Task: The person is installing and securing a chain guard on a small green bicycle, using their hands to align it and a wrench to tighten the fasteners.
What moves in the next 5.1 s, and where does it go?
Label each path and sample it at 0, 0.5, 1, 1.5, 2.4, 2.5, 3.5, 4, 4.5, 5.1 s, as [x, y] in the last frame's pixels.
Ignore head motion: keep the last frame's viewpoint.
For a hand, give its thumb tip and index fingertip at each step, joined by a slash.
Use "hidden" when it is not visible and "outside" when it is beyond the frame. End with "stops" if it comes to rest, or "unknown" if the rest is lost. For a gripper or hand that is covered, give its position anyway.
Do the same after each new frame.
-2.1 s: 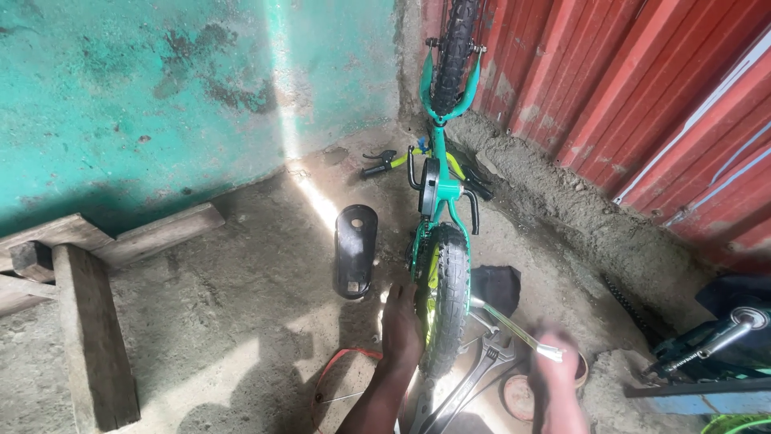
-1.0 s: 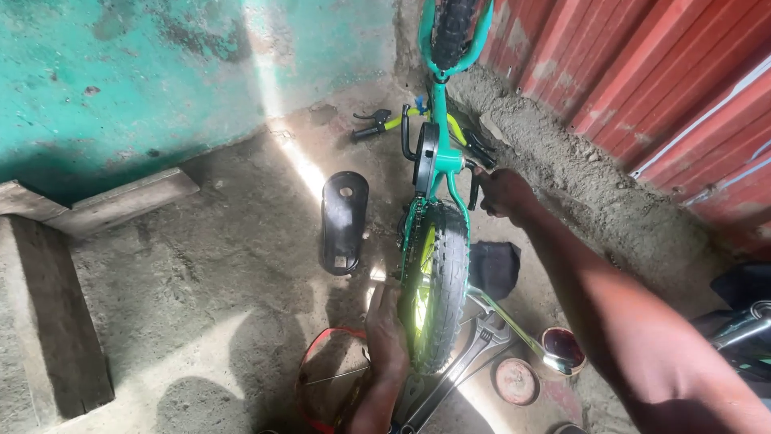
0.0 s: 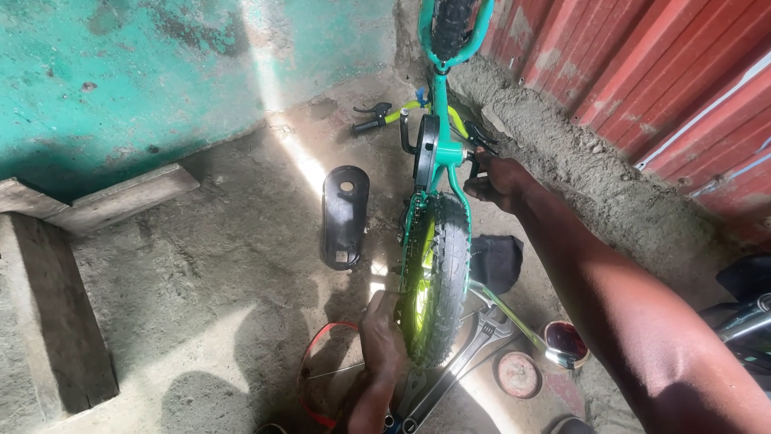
left hand: [391, 318]/[402, 296] [393, 306]/[405, 284] [389, 309]/[400, 290] [390, 314]/[401, 286] [388, 306]/[395, 289] [389, 307]/[396, 289] [416, 232]/[405, 223] [399, 261]/[397, 257] [398, 254]/[396, 247] [405, 245]/[400, 243]
right hand: [481, 150]/[472, 169] [489, 146]/[475, 167] [506, 124]/[484, 134] [535, 97]/[489, 111] [487, 151]/[471, 199] [488, 150]/[468, 199] [468, 167]/[467, 183] [511, 248]/[513, 258] [500, 323]/[519, 325] [531, 304]/[546, 303]

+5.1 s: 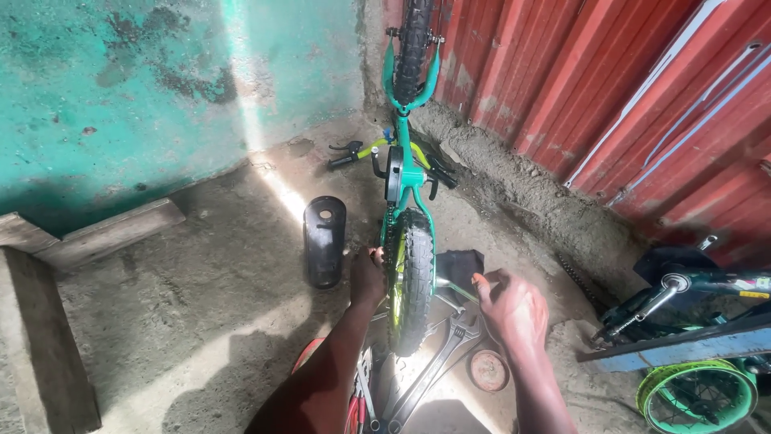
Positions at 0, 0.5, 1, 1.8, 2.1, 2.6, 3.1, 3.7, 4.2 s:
silver offset ring wrench: [475, 300] [471, 296] [471, 297] [467, 297] [466, 299] [467, 298] [475, 298] [482, 290] [450, 281]
left hand: [380, 253]/[375, 253] [385, 241]/[378, 240] [373, 239]/[377, 248] [424, 191]/[430, 187] [377, 172]/[381, 169] [373, 273]/[380, 275] [383, 288]/[381, 274] [368, 271]/[387, 279] [373, 268]/[379, 294]
right hand: [478, 280]/[490, 281] [467, 280]/[488, 289] [463, 283]/[487, 295] [455, 292]/[481, 314] [454, 292]/[477, 309] [458, 301]/[484, 323] [484, 305]/[496, 331] [470, 289]/[459, 286] [442, 276]/[437, 289]

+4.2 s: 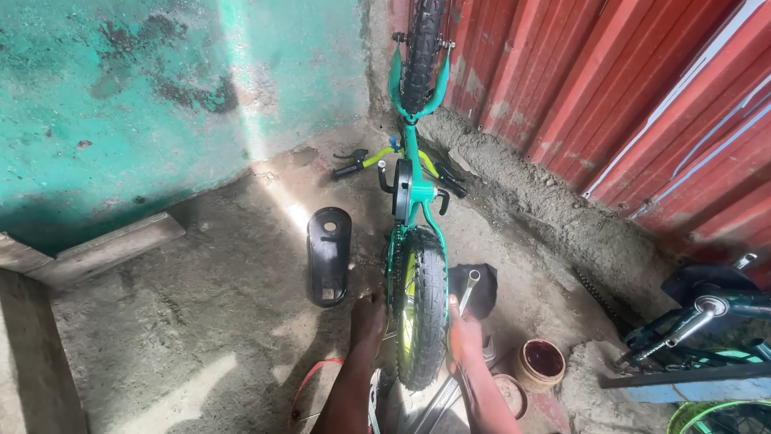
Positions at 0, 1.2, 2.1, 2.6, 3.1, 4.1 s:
silver offset ring wrench: [463, 304] [450, 303] [451, 296] [458, 300] [468, 320] [455, 336]
right hand: [455, 300]/[449, 312] [452, 305]/[443, 300] [452, 300]/[443, 298] [461, 308]/[450, 298] [471, 294]/[470, 321] [471, 312]/[453, 331]

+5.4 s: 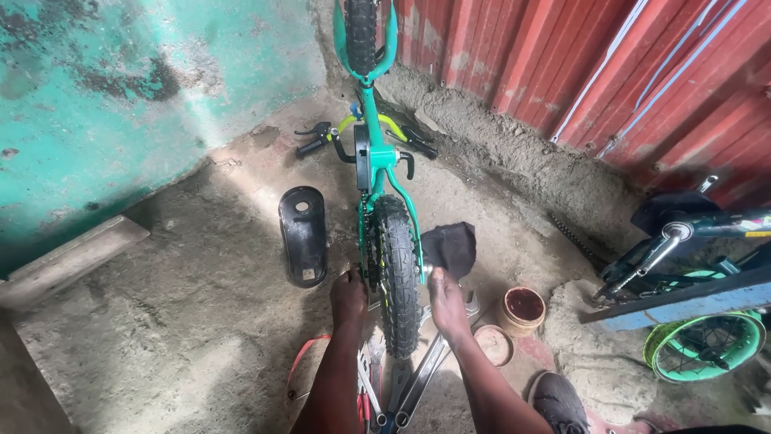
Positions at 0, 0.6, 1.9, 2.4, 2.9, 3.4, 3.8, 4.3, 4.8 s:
left hand: [353, 270]/[366, 281] [352, 267]/[365, 275] [343, 264]/[359, 274] [340, 266]/[371, 283] [342, 268]/[368, 282] [342, 270]/[371, 281] [343, 269]/[367, 280] [340, 265]/[355, 270] [356, 247]/[349, 247]
right hand: [442, 270]/[430, 297] [429, 265]/[423, 280] [426, 267]/[420, 296] [422, 268]/[421, 299] [428, 267]/[420, 293] [427, 268]/[420, 284] [422, 275]/[424, 274] [426, 269]/[416, 290] [428, 271]/[416, 295]

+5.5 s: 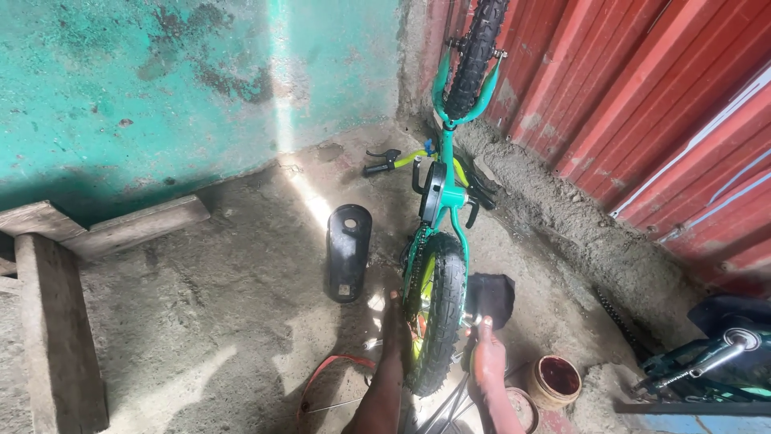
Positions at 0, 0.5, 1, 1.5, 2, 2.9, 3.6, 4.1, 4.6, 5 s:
silver offset ring wrench: [473, 347] [473, 343] [471, 340] [502, 359] [529, 270] [352, 289] [354, 289] [356, 289] [405, 266] [386, 276]
left hand: [390, 295]/[415, 308] [392, 287]/[404, 320] [392, 295]/[406, 315] [392, 294]/[409, 315] [368, 250]/[383, 267] [362, 283]/[372, 289] [365, 284]/[375, 291] [368, 286]/[378, 291] [425, 270]/[420, 264] [398, 271]/[403, 269]
right hand: [489, 318]/[464, 337] [479, 312]/[471, 320] [476, 311]/[474, 317] [514, 299]/[502, 309] [528, 257]/[502, 273] [468, 254]/[460, 252] [470, 243]/[459, 254] [460, 236]/[447, 257] [467, 255]/[465, 264] [479, 232]/[470, 239]

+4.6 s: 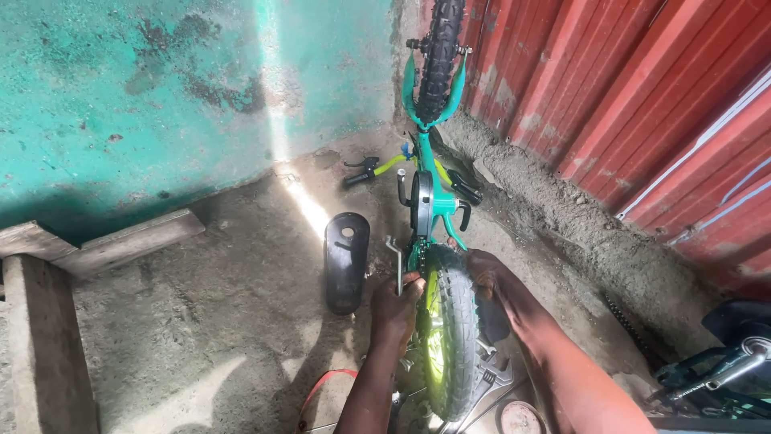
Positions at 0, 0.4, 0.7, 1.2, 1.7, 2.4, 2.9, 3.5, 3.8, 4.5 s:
silver offset ring wrench: [400, 280] [380, 291] [387, 314] [390, 298] [399, 287] [382, 341] [382, 334] [380, 325] [383, 320] [420, 269]
left hand: [421, 284]/[416, 277] [393, 286]/[398, 283] [401, 313]/[400, 321] [409, 302]/[409, 298] [415, 287]/[418, 303] [382, 331]/[398, 339] [383, 328]/[399, 335] [380, 318]/[390, 338] [384, 315]/[397, 328] [415, 261]/[427, 245]
right hand: [465, 267]/[463, 276] [477, 242]/[469, 247] [464, 257]/[457, 263] [459, 261]/[454, 260] [462, 254]/[458, 259] [449, 261]/[451, 260] [454, 274]/[448, 266] [450, 274]/[441, 257] [460, 282]/[447, 261] [428, 289]/[430, 286]

